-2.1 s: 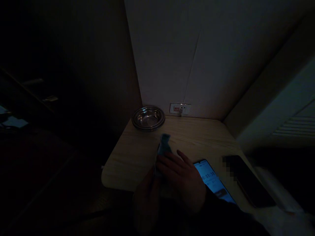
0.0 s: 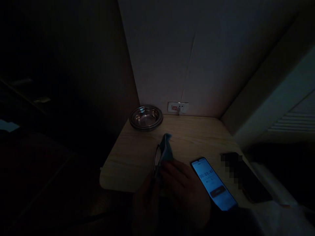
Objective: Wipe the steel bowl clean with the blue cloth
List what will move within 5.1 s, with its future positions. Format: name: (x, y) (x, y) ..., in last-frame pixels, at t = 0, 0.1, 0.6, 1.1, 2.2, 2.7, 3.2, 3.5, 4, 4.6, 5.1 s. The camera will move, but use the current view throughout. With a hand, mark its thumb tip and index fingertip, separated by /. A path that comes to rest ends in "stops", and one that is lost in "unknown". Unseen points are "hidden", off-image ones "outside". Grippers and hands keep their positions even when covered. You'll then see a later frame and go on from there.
small steel bowl: (157, 165) (160, 165) (160, 165) (162, 167) (163, 170) (161, 165) (158, 164) (163, 169) (162, 170) (159, 171) (158, 169)
blue cloth: (166, 152) (167, 148) (165, 147) (166, 146) (167, 149) (173, 154) (172, 156) (168, 149) (168, 151) (163, 148) (163, 150)
left hand: (158, 176)/(160, 170) (158, 177)/(160, 170) (160, 178)/(162, 171) (161, 177)/(162, 171) (167, 178)/(168, 173) (155, 178)/(153, 173) (153, 172)/(154, 167) (162, 179)/(163, 172) (165, 181)/(165, 176) (158, 180)/(160, 176) (160, 179)/(164, 174)
right hand: (167, 170)/(159, 162) (167, 170)/(160, 162) (169, 170)/(160, 163) (169, 169)/(159, 161) (174, 171)/(165, 160) (174, 146)/(169, 143) (178, 166)/(174, 159) (167, 159)/(165, 152) (169, 158)/(166, 150) (163, 156)/(160, 148) (163, 157)/(160, 148)

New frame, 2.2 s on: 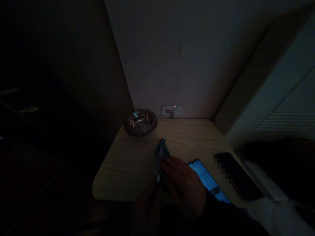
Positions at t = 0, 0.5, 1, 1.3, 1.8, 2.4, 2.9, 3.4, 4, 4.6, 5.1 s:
small steel bowl: (158, 176) (156, 171) (153, 170) (158, 175) (157, 176) (155, 177) (153, 176) (153, 177) (151, 177) (151, 178) (151, 170)
blue cloth: (161, 154) (167, 159) (166, 161) (163, 154) (163, 156) (157, 153) (158, 155) (158, 157) (158, 155) (159, 157) (164, 166)
left hand: (162, 185)/(164, 178) (150, 185)/(148, 180) (148, 179)/(149, 174) (157, 185)/(159, 178) (160, 188)/(160, 182) (154, 187)/(156, 183) (155, 186)/(159, 180) (155, 185)/(158, 181) (154, 184)/(157, 178) (153, 184)/(157, 178) (142, 187)/(141, 181)
right hand: (168, 176)/(159, 166) (168, 151)/(163, 148) (173, 171)/(169, 164) (162, 164)/(159, 157) (163, 164)/(160, 155) (157, 162)/(154, 154) (157, 163)/(154, 154) (158, 163)/(155, 153) (156, 162)/(153, 152) (158, 164)/(155, 153) (169, 150)/(163, 148)

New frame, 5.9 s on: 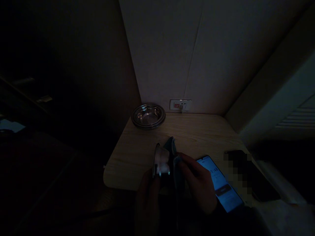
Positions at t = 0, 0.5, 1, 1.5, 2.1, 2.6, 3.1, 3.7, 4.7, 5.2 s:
small steel bowl: (161, 164) (162, 164) (158, 165) (159, 166) (157, 163) (155, 164) (160, 165) (161, 167) stops
blue cloth: (174, 161) (175, 157) (167, 154) (168, 154) (164, 149) (163, 149) (165, 146) (172, 152) (165, 152) (164, 151)
left hand: (154, 181)/(154, 173) (156, 175)/(157, 169) (158, 174)/(159, 170) (157, 174)/(161, 170) (156, 171)/(159, 169) (156, 173)/(159, 169) (155, 176)/(156, 172) (156, 172)/(156, 169) (163, 175)/(166, 170) (164, 177)/(165, 171)
right hand: (179, 163)/(176, 155) (185, 164)/(177, 156) (173, 174)/(163, 165) (173, 176)/(161, 166) (173, 172)/(162, 163) (169, 173)/(158, 165) (171, 157)/(163, 152) (182, 153)/(177, 147) (174, 175)/(164, 166) (174, 174)/(163, 166)

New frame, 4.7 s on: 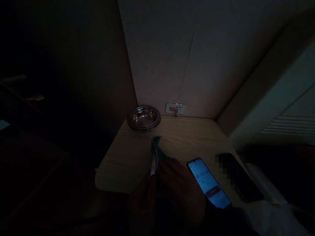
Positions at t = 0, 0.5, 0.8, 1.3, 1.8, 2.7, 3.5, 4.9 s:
small steel bowl: (154, 168) (154, 169) (152, 171) (156, 171) (156, 170) (151, 175) (155, 172) (154, 173)
blue cloth: (158, 153) (158, 152) (156, 146) (155, 146) (155, 145) (160, 152) (156, 147) (155, 151)
left hand: (156, 175)/(159, 171) (156, 177)/(159, 172) (154, 176)/(156, 173) (157, 176)/(159, 173) (155, 175)/(159, 172) (154, 174)/(157, 172) (150, 176)/(152, 173) (154, 179)/(156, 174)
right hand: (166, 175)/(157, 166) (166, 174)/(156, 166) (160, 180)/(149, 172) (162, 172)/(152, 166) (161, 169)/(152, 164) (158, 168)/(150, 163) (167, 151)/(159, 149) (161, 175)/(154, 170)

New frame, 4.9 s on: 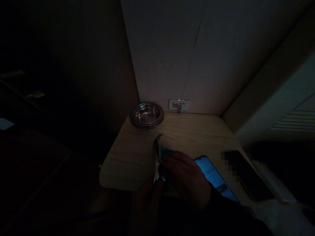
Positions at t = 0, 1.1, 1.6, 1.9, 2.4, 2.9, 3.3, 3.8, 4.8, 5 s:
small steel bowl: (159, 174) (160, 170) (159, 173) (154, 174) (158, 172) (157, 169) (157, 173) (158, 177) (164, 173) (166, 172)
blue cloth: (160, 151) (161, 146) (159, 148) (164, 157) (160, 147) (163, 150) (162, 150) (168, 154) (163, 146) (162, 144)
left hand: (160, 181)/(161, 175) (162, 177)/(163, 173) (161, 178)/(161, 175) (160, 178)/(161, 175) (153, 179)/(153, 175) (151, 180)/(149, 175) (159, 181)/(159, 176) (163, 181)/(165, 177) (165, 180)/(166, 179) (164, 181)/(165, 180)
right hand: (168, 177)/(160, 171) (170, 173)/(160, 168) (169, 169)/(161, 166) (167, 172)/(159, 168) (175, 154)/(167, 153) (177, 165)/(169, 160) (167, 167)/(158, 161) (169, 170)/(159, 165) (170, 168)/(159, 165) (170, 167)/(159, 163)

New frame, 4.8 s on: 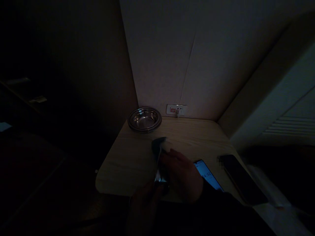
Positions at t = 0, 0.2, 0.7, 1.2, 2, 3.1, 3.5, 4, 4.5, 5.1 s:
small steel bowl: (160, 177) (162, 176) (161, 176) (156, 174) (155, 175) (152, 177) (151, 178) (156, 175) (152, 173) (151, 173)
blue cloth: (159, 150) (158, 148) (159, 147) (168, 162) (161, 152) (163, 153) (163, 154) (168, 159) (168, 156) (169, 154)
left hand: (161, 184)/(162, 184) (159, 185)/(161, 185) (159, 186)/(160, 183) (146, 183)/(144, 179) (153, 180)/(154, 170) (156, 179)/(157, 171) (155, 181)/(156, 174) (151, 181)/(150, 174) (140, 182)/(142, 175) (141, 183)/(141, 176)
right hand: (166, 172)/(155, 168) (166, 171)/(155, 167) (166, 163)/(157, 160) (176, 155)/(172, 152) (163, 180)/(155, 175) (159, 177)/(152, 172) (163, 171)/(153, 166) (170, 155)/(162, 153) (170, 161)/(166, 156) (172, 169)/(167, 164)

